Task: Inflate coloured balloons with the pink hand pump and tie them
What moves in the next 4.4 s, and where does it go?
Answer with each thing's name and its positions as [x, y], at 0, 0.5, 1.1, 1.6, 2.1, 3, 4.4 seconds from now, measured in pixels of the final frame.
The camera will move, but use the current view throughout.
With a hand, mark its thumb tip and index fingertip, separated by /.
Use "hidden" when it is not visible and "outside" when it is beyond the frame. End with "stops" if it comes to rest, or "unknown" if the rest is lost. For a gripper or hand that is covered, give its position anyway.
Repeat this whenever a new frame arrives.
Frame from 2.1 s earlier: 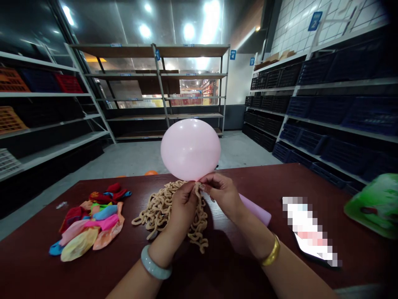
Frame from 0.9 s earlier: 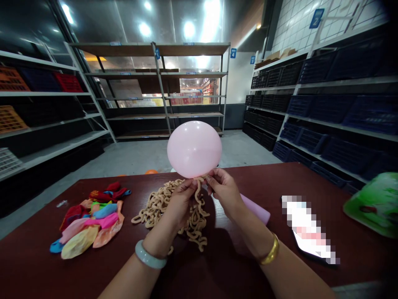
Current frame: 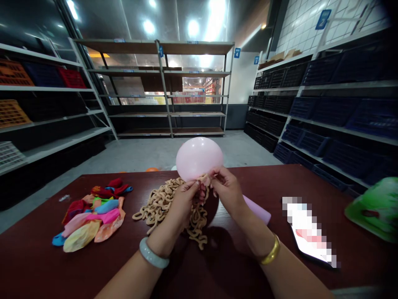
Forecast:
left hand: [202, 181]/[204, 187] [203, 183]/[205, 188] [204, 183]/[206, 190] [202, 182]/[205, 188] [201, 182]/[203, 183] [198, 181]/[202, 178] [200, 182]/[202, 182]
right hand: [210, 178]/[210, 178] [206, 181]/[202, 183] [205, 181]/[204, 180] [205, 179]/[203, 183] [201, 187]/[199, 187] [205, 179]/[205, 181] [202, 183]/[202, 180]

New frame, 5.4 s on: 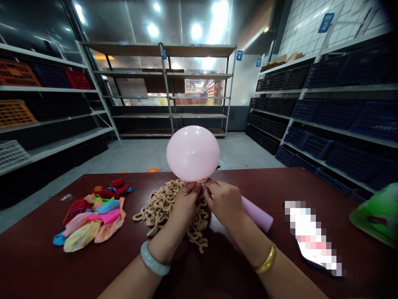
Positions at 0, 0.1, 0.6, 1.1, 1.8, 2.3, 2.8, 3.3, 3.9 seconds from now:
inflated pink balloon: [193, 154] [195, 155] [199, 162] [198, 162] [194, 156] [205, 162] [203, 157] [197, 158] [177, 154]
short tan cord: [201, 185] [203, 185] [198, 184] [197, 185] [198, 186] [206, 190] [214, 185] [204, 179] [201, 169]
left hand: [204, 185]/[207, 184] [205, 185]/[207, 185] [201, 185]/[205, 186] [200, 184]/[202, 181] [200, 183]/[200, 180] [207, 185]/[210, 184] [210, 188]/[211, 193] [199, 180]/[202, 182] [195, 182]/[196, 177]
right hand: [206, 188]/[205, 188] [207, 187]/[208, 191] [203, 188]/[199, 183] [202, 192]/[196, 189] [206, 185]/[201, 183] [220, 175]/[217, 173] [229, 169]/[228, 168] [210, 177]/[210, 185] [198, 164]/[200, 173]

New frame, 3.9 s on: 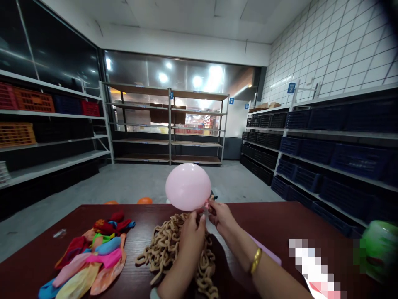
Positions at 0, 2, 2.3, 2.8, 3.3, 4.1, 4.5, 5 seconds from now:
light blue balloon: [109, 246] [213, 218] [209, 220] [215, 220] [176, 204] [170, 208] [174, 209] [179, 210]
pink hand pump: [258, 248] [258, 248] [258, 248] [258, 248] [243, 239] [214, 231] [215, 230] [215, 228]
left hand: [205, 216]/[205, 211] [209, 220]/[210, 213] [213, 222]/[213, 222] [230, 237]/[227, 238] [189, 203]/[194, 200] [180, 204]/[182, 202] [192, 205]/[192, 203] [198, 208]/[198, 208]

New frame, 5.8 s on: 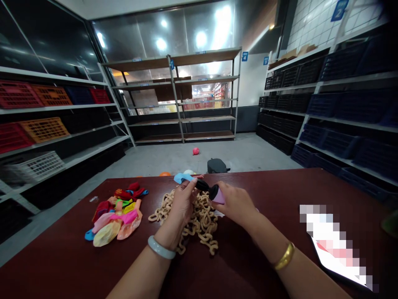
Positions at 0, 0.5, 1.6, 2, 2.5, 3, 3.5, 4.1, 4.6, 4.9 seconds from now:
light blue balloon: [182, 178] [175, 179] [160, 172] [161, 170] [138, 171] [154, 172] [151, 171] [148, 172] [156, 170] [127, 171]
pink hand pump: [217, 194] [212, 195] [206, 196] [209, 195] [207, 195] [211, 194] [205, 196] [211, 197] [205, 198] [206, 198]
left hand: [197, 178]/[200, 177] [187, 175]/[187, 176] [180, 174]/[182, 175] [180, 174]/[183, 174] [156, 170]/[157, 172] [174, 174]/[175, 177] [170, 173]/[172, 176] [173, 174]/[174, 178] [177, 175]/[177, 178] [151, 169]/[153, 173]
right hand: [212, 201]/[218, 191] [211, 206]/[213, 188] [209, 206]/[212, 193] [211, 205]/[213, 192] [215, 207]/[213, 193] [215, 206]/[216, 194] [212, 209]/[212, 197] [216, 208]/[217, 197] [206, 213]/[211, 200] [211, 214]/[212, 198]

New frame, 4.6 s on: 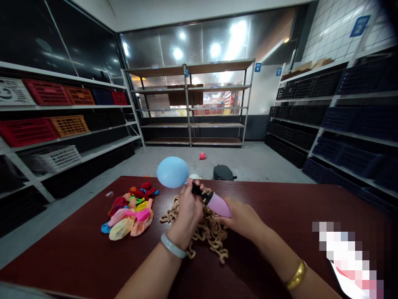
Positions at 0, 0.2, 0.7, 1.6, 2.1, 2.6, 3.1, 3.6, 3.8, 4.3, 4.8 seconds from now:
light blue balloon: [173, 172] [146, 170] [161, 170] [140, 172] [172, 171] [149, 170] [155, 168] [168, 170] [157, 170] [150, 169] [172, 169]
pink hand pump: [217, 203] [218, 204] [222, 203] [224, 203] [223, 203] [221, 202] [224, 198] [222, 201] [223, 200] [225, 199] [222, 201]
left hand: [191, 178]/[191, 181] [167, 170]/[169, 174] [187, 176]/[187, 179] [165, 171]/[167, 175] [200, 181]/[200, 185] [175, 173]/[176, 177] [183, 174]/[185, 178] [197, 179]/[197, 184] [183, 174]/[184, 178] [181, 173]/[182, 177] [200, 181]/[199, 184]
right hand: [218, 219]/[222, 206] [222, 221]/[223, 204] [225, 215]/[228, 204] [230, 218]/[229, 207] [225, 217]/[226, 202] [225, 216]/[225, 200] [227, 209]/[229, 193] [221, 213]/[225, 196] [226, 213]/[226, 196] [228, 210]/[230, 194] [223, 213]/[226, 199]

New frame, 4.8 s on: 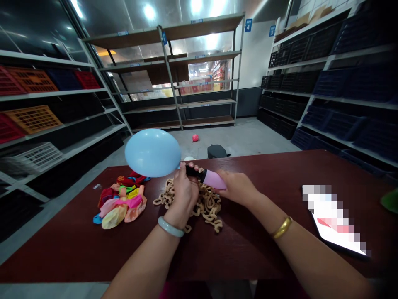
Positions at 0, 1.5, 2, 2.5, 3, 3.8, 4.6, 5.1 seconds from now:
light blue balloon: [153, 153] [143, 156] [108, 157] [143, 155] [117, 155] [130, 152] [91, 156] [135, 149]
left hand: [187, 162]/[187, 165] [175, 161]/[178, 163] [152, 156]/[155, 160] [187, 163]/[187, 165] [162, 156]/[162, 160] [184, 162]/[186, 166] [146, 156]/[148, 158] [183, 162]/[186, 165]
right hand: [215, 190]/[217, 176] [214, 193]/[216, 178] [223, 186]/[222, 172] [214, 189]/[217, 176] [220, 187]/[218, 171] [211, 188]/[215, 171] [218, 186]/[222, 174] [212, 187]/[217, 175]

